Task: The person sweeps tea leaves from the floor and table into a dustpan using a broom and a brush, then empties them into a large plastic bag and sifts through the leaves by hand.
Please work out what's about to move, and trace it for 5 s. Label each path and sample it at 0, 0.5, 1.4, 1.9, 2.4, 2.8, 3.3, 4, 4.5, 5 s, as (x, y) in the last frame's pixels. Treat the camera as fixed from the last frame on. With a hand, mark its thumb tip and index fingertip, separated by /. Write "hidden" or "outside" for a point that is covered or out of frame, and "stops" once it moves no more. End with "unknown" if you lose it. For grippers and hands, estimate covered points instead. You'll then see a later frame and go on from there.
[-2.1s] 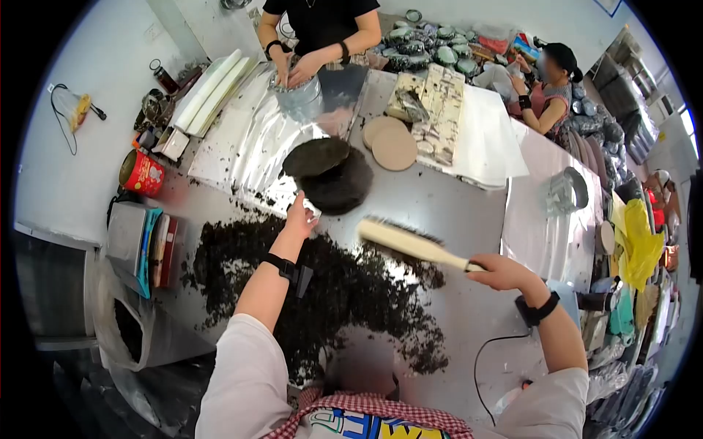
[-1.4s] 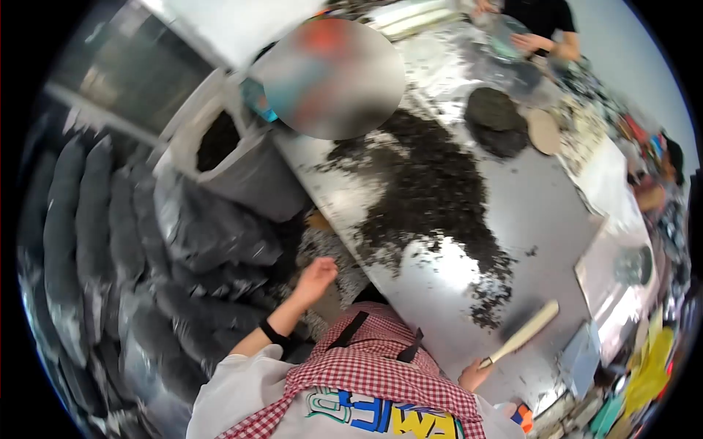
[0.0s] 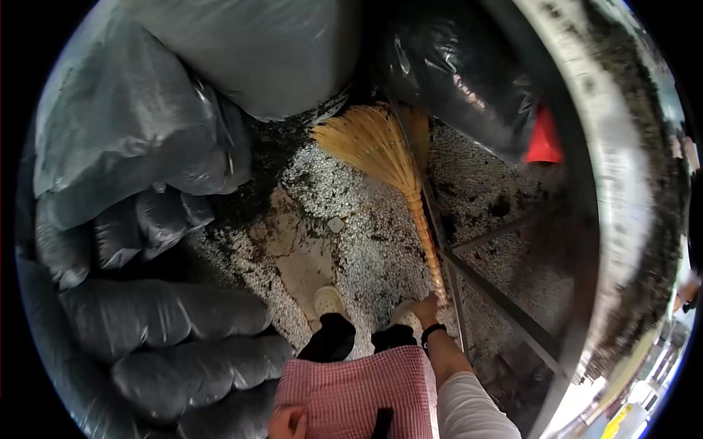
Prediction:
straw broom: (404, 184) (384, 184) (524, 169) (64, 101) hidden hidden hidden outside hidden outside
left hand: (304, 417)/(299, 412) (302, 414)/(300, 407) (291, 410)/(289, 406) (312, 419)/(310, 413) outside/(301, 435) (269, 433)/(271, 426) (278, 432)/(279, 425) outside outside outside
right hand: (415, 302)/(430, 294) (414, 318)/(418, 308) (490, 200)/(485, 204) (465, 418)/(487, 376) outside/(520, 388) (346, 429)/(378, 395) outside (487, 391)/(491, 382) outside outside

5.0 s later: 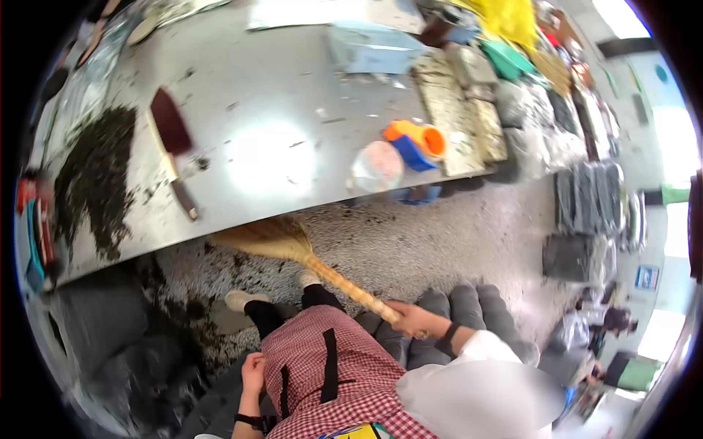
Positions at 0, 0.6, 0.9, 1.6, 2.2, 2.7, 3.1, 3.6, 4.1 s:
straw broom: (299, 252) (442, 248) (325, 252) (164, 325) (416, 345) (497, 286) (403, 328) (232, 370) (197, 414)
left hand: (263, 360)/(262, 356) (266, 376)/(265, 371) (263, 384)/(261, 379) (319, 368)/(315, 365) (456, 285)/(453, 283) (501, 226)/(497, 225) (483, 255)/(480, 254) (368, 355)/(365, 355) (287, 396)/(287, 393)
right hand: (397, 326)/(389, 304) (424, 277)/(425, 276) (297, 296)/(299, 293) (220, 319)/(219, 315) (388, 316)/(384, 312) (477, 280)/(477, 281) (354, 328)/(362, 327) (182, 344)/(191, 349) (174, 391)/(178, 396)

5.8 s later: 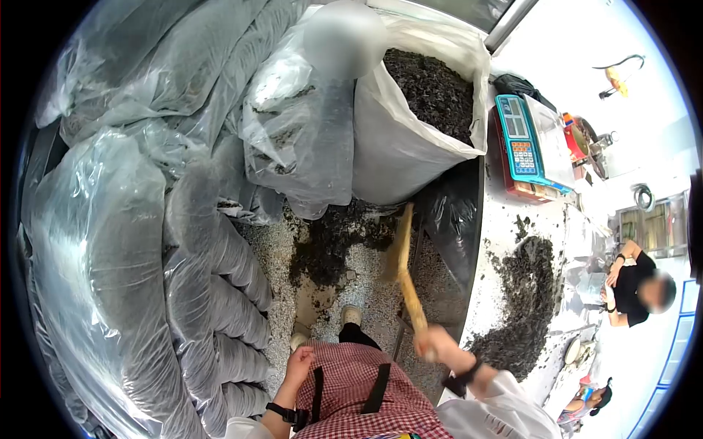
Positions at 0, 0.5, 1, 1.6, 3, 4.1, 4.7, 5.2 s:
straw broom: (403, 269) (384, 254) (352, 233) (395, 349) outside hidden (362, 384) (348, 261)
teal plastic dustpan: hidden hidden hidden outside outside outside (295, 408) (299, 325)
left hand: (312, 355)/(312, 351) (296, 345)/(296, 341) (292, 338)/(293, 333) (332, 353)/(334, 350) outside outside (292, 380)/(278, 371) (284, 335)/(274, 332)
right hand: (419, 341)/(423, 343) (378, 319)/(380, 309) (347, 299)/(351, 295) (366, 413)/(378, 387) outside outside outside/(378, 424) (349, 322)/(353, 305)

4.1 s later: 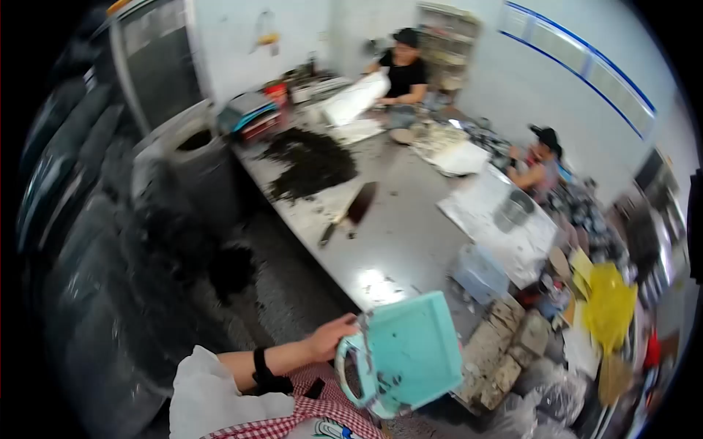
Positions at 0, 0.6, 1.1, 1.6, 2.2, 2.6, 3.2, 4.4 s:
straw broom: hidden (226, 247) (217, 240) (209, 244) (208, 255) (222, 245) (232, 244) (210, 254)
teal plastic dustpan: (403, 353) (195, 284) (212, 288) (214, 300) (211, 296) (214, 293) (215, 283) (217, 291)
left hand: (357, 328)/(367, 322) (212, 303)/(208, 312) (227, 323)/(224, 330) (229, 329)/(229, 336) (225, 323)/(225, 329) (227, 318)/(223, 326) (227, 308)/(221, 315) (233, 314)/(229, 319)
right hand: (397, 410)/(393, 397) (256, 275)/(256, 262) (236, 264)/(235, 256) (241, 241)/(235, 235) (237, 240)/(229, 239) (249, 229)/(243, 225) (255, 233)/(251, 228) (240, 242)/(233, 238)

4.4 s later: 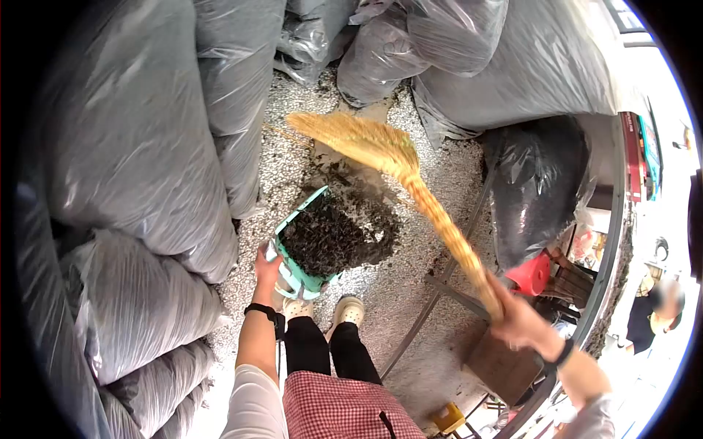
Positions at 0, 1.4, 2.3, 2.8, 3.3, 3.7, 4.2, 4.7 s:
hand brush with cream handle and maroon bristles: (537, 432) (537, 432) (537, 432) (537, 432) (537, 432) (537, 433) (539, 404) outside
straw broom: (409, 178) (352, 296) (456, 300) (528, 296) (412, 37) stops
teal plastic dustpan: (311, 241) (310, 262) (334, 296) (404, 380) (387, 228) (602, 186) (646, 226) (636, 231)
left hand: (281, 256)/(265, 244) (293, 254)/(279, 242) unknown
right hand: (497, 334)/(497, 279) outside/(415, 418) unknown

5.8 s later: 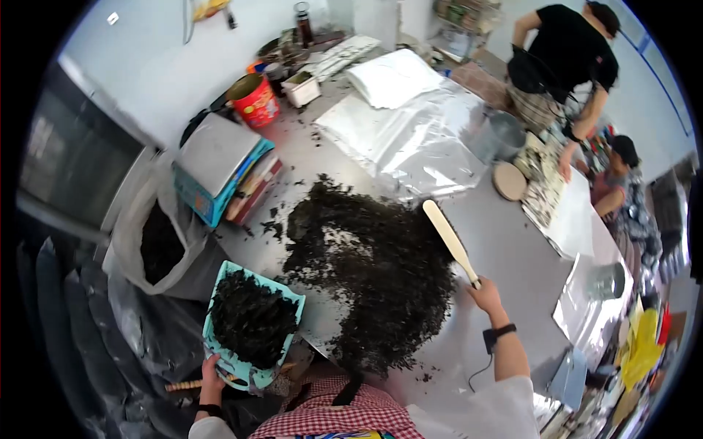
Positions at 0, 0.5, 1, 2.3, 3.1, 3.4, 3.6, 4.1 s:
hand brush with cream handle and maroon bristles: (449, 239) (364, 171) (414, 207) (396, 246) (514, 407) outside outside outside
teal plastic dustpan: (252, 325) (247, 320) (275, 284) (338, 273) (425, 356) (498, 425) outside outside
left hand: (217, 354)/(217, 351) (209, 339)/(207, 334) (235, 277)/(233, 270) (307, 259)/(306, 252) (381, 342)/(386, 333) (471, 422)/(472, 416) outside outside
right hand: (469, 283)/(475, 280) (390, 203)/(392, 199) (452, 238)/(453, 232) (389, 320)/(400, 316) outside outside outside outside

